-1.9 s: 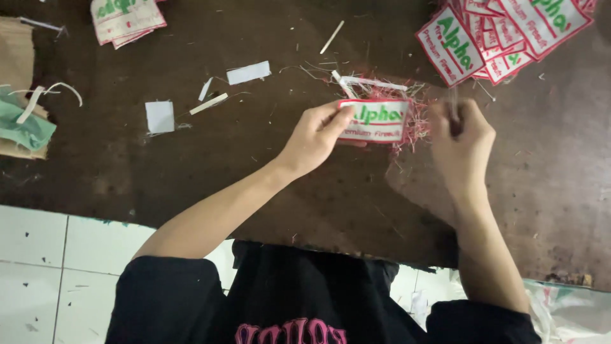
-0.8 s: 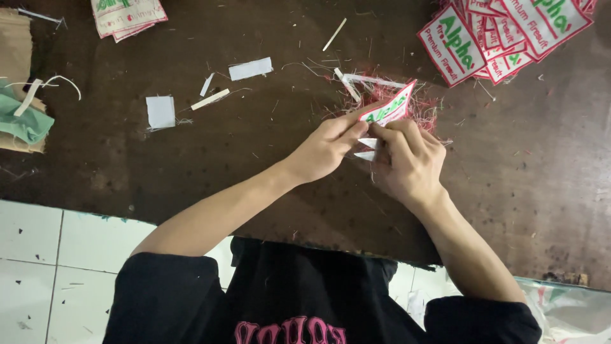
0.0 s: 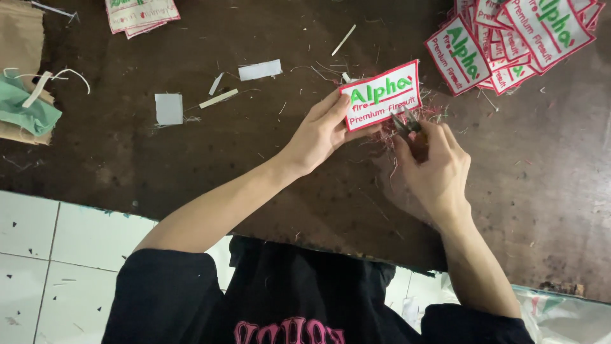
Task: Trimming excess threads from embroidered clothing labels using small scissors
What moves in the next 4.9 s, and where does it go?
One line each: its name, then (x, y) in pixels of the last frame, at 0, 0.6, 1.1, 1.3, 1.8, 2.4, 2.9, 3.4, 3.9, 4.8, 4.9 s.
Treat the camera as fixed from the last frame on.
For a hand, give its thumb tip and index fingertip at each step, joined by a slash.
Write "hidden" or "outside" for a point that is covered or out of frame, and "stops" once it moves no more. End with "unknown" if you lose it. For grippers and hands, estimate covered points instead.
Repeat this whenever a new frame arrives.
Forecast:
white Alpha label with red border: (382, 96) (383, 104) (382, 103) (381, 103) (367, 124) (353, 104) (352, 104) (360, 111) stops
small yellow-handled thread snips: (411, 131) (402, 137) (403, 138) (444, 121) (422, 128) (401, 142) (403, 142) (411, 127) (402, 131) (405, 138) (407, 139)
left hand: (350, 96)/(369, 82) (378, 117)/(385, 112) (376, 114)/(379, 110) (376, 115)/(382, 113) (383, 150)/(395, 123) (380, 113)/(384, 108) (368, 120)/(370, 108) (373, 134)/(375, 119) (370, 130)/(369, 115) (376, 133)/(377, 121) (376, 136)/(379, 121)
right hand: (397, 137)/(418, 125) (394, 142)/(401, 138) (392, 141)/(404, 138) (428, 126)/(430, 118) (400, 132)/(395, 157) (387, 149)/(404, 140) (394, 146)/(402, 141) (394, 132)/(415, 112) (383, 142)/(406, 119) (395, 147)/(404, 140) (394, 147)/(408, 135)

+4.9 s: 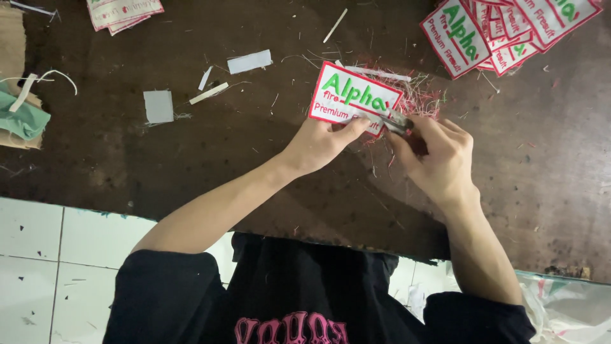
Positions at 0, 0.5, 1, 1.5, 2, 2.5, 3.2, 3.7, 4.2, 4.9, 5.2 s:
white Alpha label with red border: (354, 99) (354, 97) (357, 101) (362, 106) (394, 120) (383, 119) (376, 105) (371, 110) (372, 108) (376, 94) (376, 94)
small yellow-handled thread snips: (404, 127) (408, 122) (406, 127) (417, 144) (453, 128) (449, 121) (401, 123) (394, 124) stops
left hand: (371, 125)/(374, 110) (370, 122)/(373, 108) (370, 123)/(374, 108) (355, 107)/(367, 112) (368, 116)/(380, 118) (368, 115)/(378, 127) (365, 108)/(372, 116) (369, 113)/(375, 106) (369, 108)/(378, 102) (356, 96)/(371, 89) (357, 97)/(373, 87)
right hand: (391, 135)/(405, 122) (396, 131)/(409, 120) (395, 132)/(405, 125) (394, 133)/(404, 136) (432, 131)/(430, 124) (427, 118)/(439, 108) (389, 130)/(407, 122) (383, 133)/(402, 121) (384, 135)/(397, 125) (382, 129)/(401, 111) (380, 133)/(400, 121)

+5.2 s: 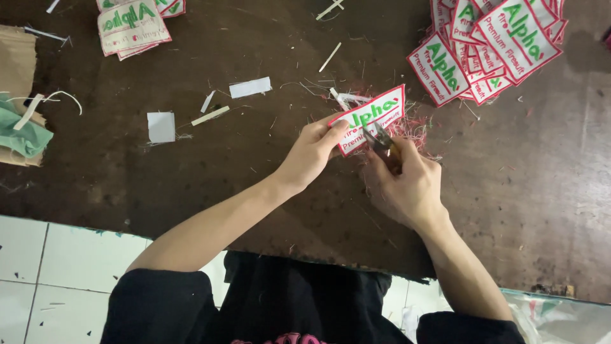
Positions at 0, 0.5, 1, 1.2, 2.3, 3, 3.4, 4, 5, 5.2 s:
white Alpha label with red border: (368, 120) (372, 123) (378, 129) (384, 137) (376, 120) (377, 113) (377, 118) (380, 120) (366, 133) (369, 134)
small yellow-handled thread snips: (385, 146) (380, 147) (402, 162) (385, 163) (382, 146) (385, 145) (384, 147) (382, 150) (415, 142) (418, 143)
left hand: (350, 123)/(365, 114) (353, 131)/(364, 118) (356, 135)/(364, 132) (364, 151)/(365, 149) (347, 117)/(356, 121) (348, 121)/(356, 123) (356, 129)/(363, 129) (364, 133)/(368, 133) (359, 131)/(356, 129) (346, 121)/(355, 132)
right hand: (372, 156)/(390, 145) (366, 158)/(384, 148) (377, 164)/(401, 145) (367, 156)/(382, 138) (367, 155)/(387, 140) (373, 155)/(389, 147) (371, 157)/(387, 149) (373, 157)/(385, 154) (391, 143)/(395, 156) (394, 143)/(396, 155)

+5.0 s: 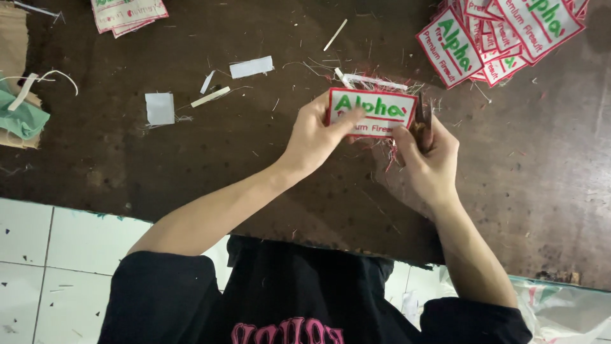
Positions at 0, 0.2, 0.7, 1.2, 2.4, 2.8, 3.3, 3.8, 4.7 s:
white Alpha label with red border: (372, 114) (376, 116) (375, 101) (377, 102) (377, 105) (380, 112) (379, 117) (362, 114) (363, 123)
small yellow-handled thread snips: (424, 124) (426, 125) (390, 131) (387, 130) (386, 128) (425, 129) (442, 111) (460, 114) (425, 123)
left hand: (365, 111)/(362, 109) (352, 101)/(361, 113) (356, 106)/(366, 110) (363, 112)/(371, 112) (362, 116)/(366, 105) (365, 117)/(376, 109) (365, 118)/(374, 110) (364, 106)/(379, 103) (365, 112)/(382, 103)
right hand: (398, 125)/(402, 139) (402, 125)/(403, 138) (379, 140)/(395, 132) (372, 139)/(388, 131) (374, 141)/(388, 136) (441, 121)/(404, 130) (413, 112)/(413, 121) (440, 112)/(428, 134) (403, 124)/(433, 110)

